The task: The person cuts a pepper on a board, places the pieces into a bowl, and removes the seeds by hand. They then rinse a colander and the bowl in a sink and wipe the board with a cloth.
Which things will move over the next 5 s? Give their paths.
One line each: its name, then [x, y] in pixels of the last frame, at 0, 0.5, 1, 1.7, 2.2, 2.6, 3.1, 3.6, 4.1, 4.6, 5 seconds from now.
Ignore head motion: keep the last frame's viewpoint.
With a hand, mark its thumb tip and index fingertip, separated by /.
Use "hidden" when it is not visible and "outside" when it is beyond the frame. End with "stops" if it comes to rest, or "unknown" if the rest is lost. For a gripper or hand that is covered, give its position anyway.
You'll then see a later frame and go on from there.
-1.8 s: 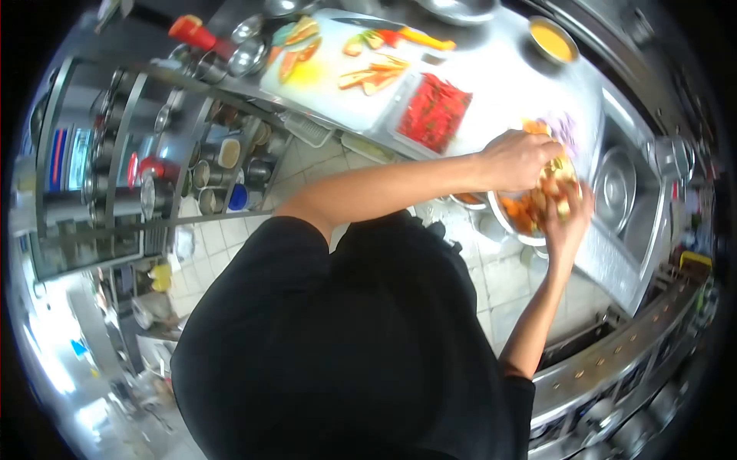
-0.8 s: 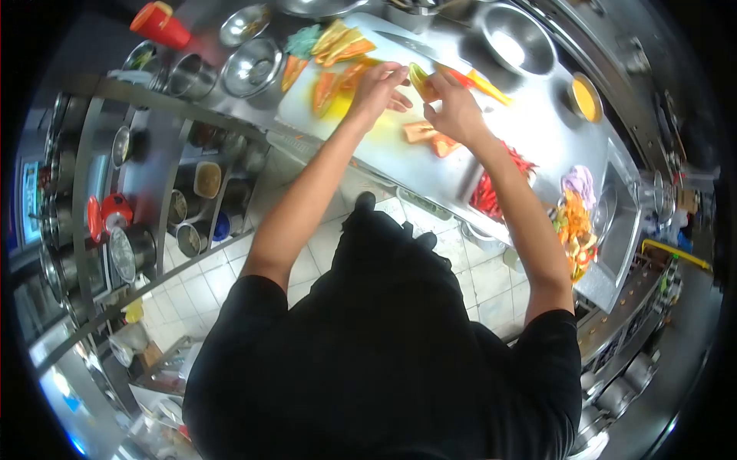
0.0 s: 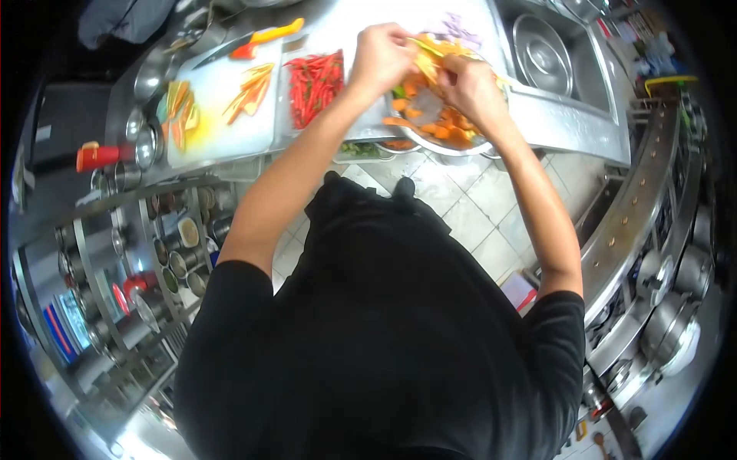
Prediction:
green-yellow pepper piece: [426, 60] [435, 68] [457, 53] [197, 82] stops
green-yellow pepper piece: hidden hidden hidden hidden [229, 62] [413, 61] [432, 71] [438, 54] [441, 53] [459, 53] [452, 41]
left hand: [413, 45]/[418, 43] [422, 54]/[423, 54] [433, 67]/[425, 58] [190, 104]/[196, 95] [215, 65]/[216, 62] [405, 54]/[405, 55] [425, 56]/[423, 57] [428, 46]/[423, 46] [430, 52]/[425, 51] [451, 63]/[449, 50] [404, 47]/[397, 39]
right hand: [444, 73]/[447, 73] [459, 79]/[463, 76] [458, 74]/[463, 73] [309, 74]/[298, 68] [280, 82]/[265, 61] [411, 79]/[430, 81] [451, 72]/[456, 70] [458, 66]/[457, 60] [456, 61]/[462, 63] [459, 67]/[467, 76] [476, 74]/[476, 67]

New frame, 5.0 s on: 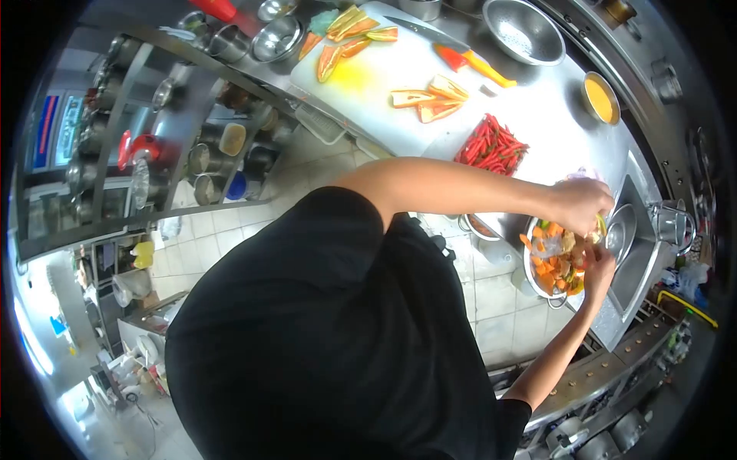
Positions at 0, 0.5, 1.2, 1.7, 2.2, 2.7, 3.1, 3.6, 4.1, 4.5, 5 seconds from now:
red pepper piece: [451, 58] [452, 57] [520, 91] [585, 234] [582, 227] [583, 236] [585, 239] [593, 235] [454, 67] [343, 19] hidden
orange pepper wedge: [448, 89] [448, 89] [448, 89] [448, 89] [448, 89] [448, 89] [448, 89] [448, 89] [448, 89] [442, 93] [511, 107]
green-yellow pepper piece: [600, 225] [344, 35] hidden hidden hidden hidden hidden hidden hidden hidden hidden
left hand: [589, 223]/[591, 214] [333, 24]/[329, 23] [518, 81]/[521, 83] [595, 223]/[589, 221] [591, 213]/[584, 215] [589, 225]/[590, 220] [593, 225]/[593, 221] [594, 226]/[596, 224] [441, 68]/[458, 66] [320, 27]/[315, 19] [515, 100]/[521, 108]
right hand: [589, 252]/[592, 245] [462, 70]/[446, 52] [529, 99]/[528, 92] [588, 257]/[596, 235] [598, 240]/[599, 236] [587, 258]/[592, 249] [590, 260]/[592, 256] [581, 251]/[585, 251] [553, 188]/[558, 178] [438, 79]/[445, 75] [508, 140]/[508, 128]

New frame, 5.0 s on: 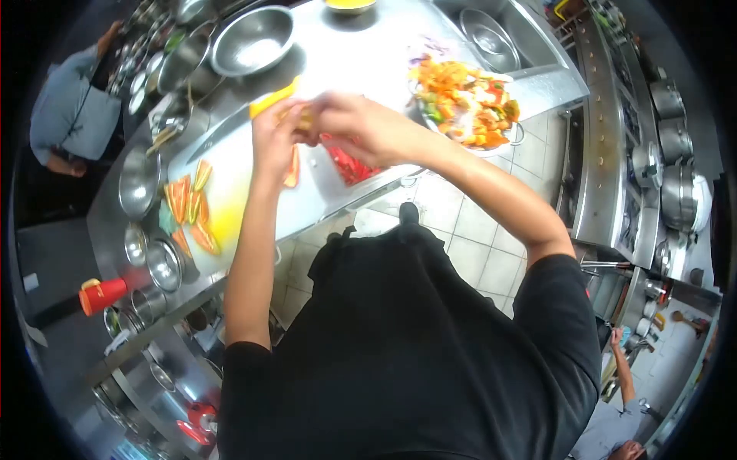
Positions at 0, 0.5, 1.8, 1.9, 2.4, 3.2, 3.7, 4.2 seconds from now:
orange pepper wedge: [304, 117] [470, 83] [472, 77] [472, 73] [360, 80] hidden hidden hidden
orange pepper strip: [266, 185] [266, 185] [266, 185] [266, 185] [266, 185] [244, 185] [445, 57] [459, 92]
left hand: [300, 107]/[311, 103] [467, 72]/[467, 70] [471, 65]/[470, 61] [472, 63]/[471, 56] [364, 101]/[348, 79] [222, 181]/[235, 172] [479, 51]/[468, 57] [472, 61]/[470, 77]
right hand: [330, 142]/[319, 137] [481, 87]/[480, 83] [481, 78]/[480, 74] [478, 71]/[477, 72] [476, 77]/[479, 73] [255, 192]/[240, 203] [472, 85]/[476, 76] [483, 81]/[486, 78]

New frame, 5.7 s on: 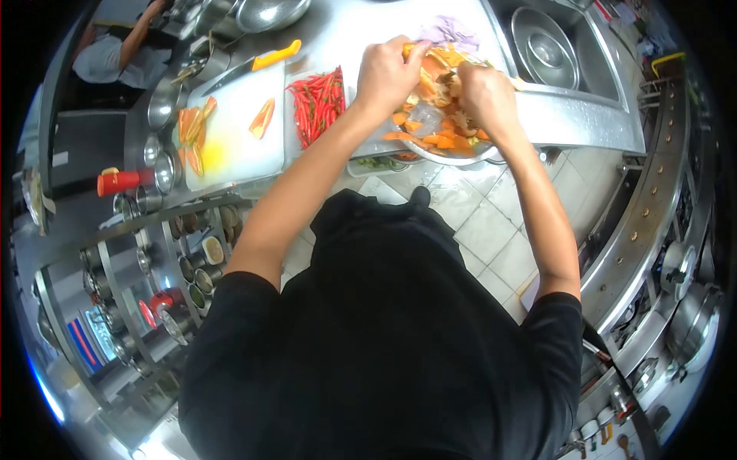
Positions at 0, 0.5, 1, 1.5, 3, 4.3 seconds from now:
yellow-handled knife: [251, 64] [251, 64] [251, 64] [251, 64] [251, 64] [260, 118]
orange pepper strip: [424, 60] [272, 64] [195, 139] hidden hidden hidden
orange-red pepper wedge: [261, 118] [261, 118] [263, 121] [277, 124] [234, 112] hidden
left hand: [427, 45]/[414, 52] [243, 89]/[239, 80] [188, 155]/[179, 154] [260, 120]/[270, 117] [225, 128]/[219, 126] [322, 124]/[318, 69]
right hand: [462, 83]/[467, 81] [474, 88]/[464, 70] [256, 137]/[263, 122] [280, 120]/[281, 113] [457, 140]/[457, 123] [371, 187]/[351, 126]

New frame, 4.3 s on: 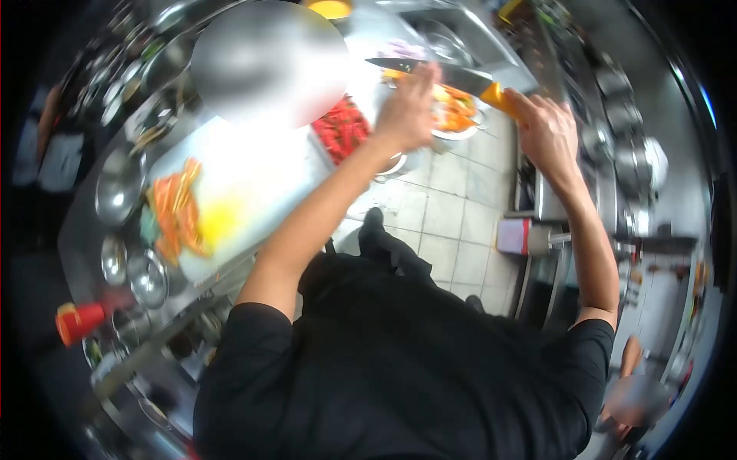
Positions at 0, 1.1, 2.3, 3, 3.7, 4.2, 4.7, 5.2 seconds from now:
yellow-handled knife: [474, 84] [498, 141] [283, 201] [295, 251] [534, 151] [582, 137] [317, 170] [248, 166]
left hand: [426, 112]/[437, 68] [408, 287]/[401, 269] [219, 159]/[206, 148] [257, 222]/[231, 215] [509, 156]/[513, 122] [454, 87]/[463, 67] [412, 307]/[411, 300] [390, 257]/[382, 253]
right hand: [526, 116]/[509, 91] [493, 171]/[489, 158] [292, 222]/[296, 197] [313, 258]/[297, 241] [554, 166]/[539, 146] [588, 152]/[583, 130] [359, 196]/[333, 171] [478, 102]/[480, 86]

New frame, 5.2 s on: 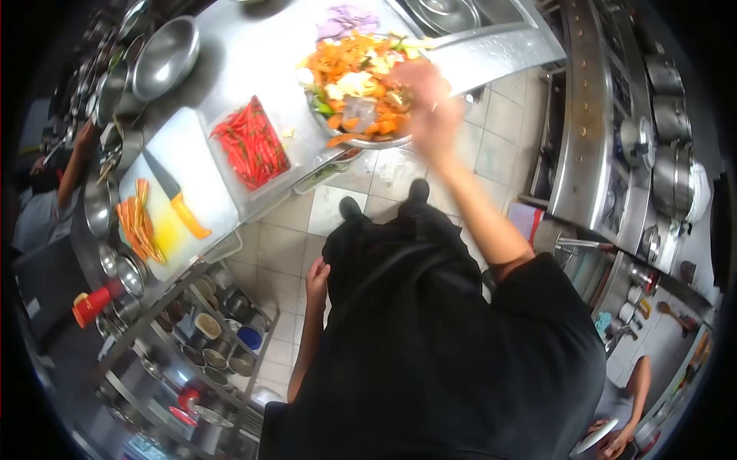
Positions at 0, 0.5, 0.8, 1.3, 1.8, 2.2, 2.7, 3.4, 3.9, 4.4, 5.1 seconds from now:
steel colander: [362, 90] [362, 90] [362, 90] [369, 89] [441, 32] outside outside outside outside [482, 78] [420, 161]
purple cloth: [348, 22] [348, 22] [348, 22] [348, 22] [348, 22] [348, 22] [348, 22] [348, 22] [348, 22] [348, 22] [417, 114]
small vegetable scrap: hidden [432, 41] [412, 27] [411, 22] [473, 22] outside outside hidden hidden hidden hidden
left hand: [326, 265]/[325, 257] [403, 203]/[400, 194] [448, 203]/[437, 192] [388, 136]/[371, 130] [456, 68]/[427, 59] [552, 7]/[547, 5] outside outside/[524, 1] [535, 51]/[521, 43] [486, 126]/[464, 119] [416, 194]/[406, 184]
right hand: [393, 107]/[385, 83] [445, 55]/[444, 47] [418, 42]/[412, 33] [417, 25]/[404, 21] [498, 25]/[486, 4] outside outside outside outside [515, 40]/[498, 33] [426, 108]/[412, 106]

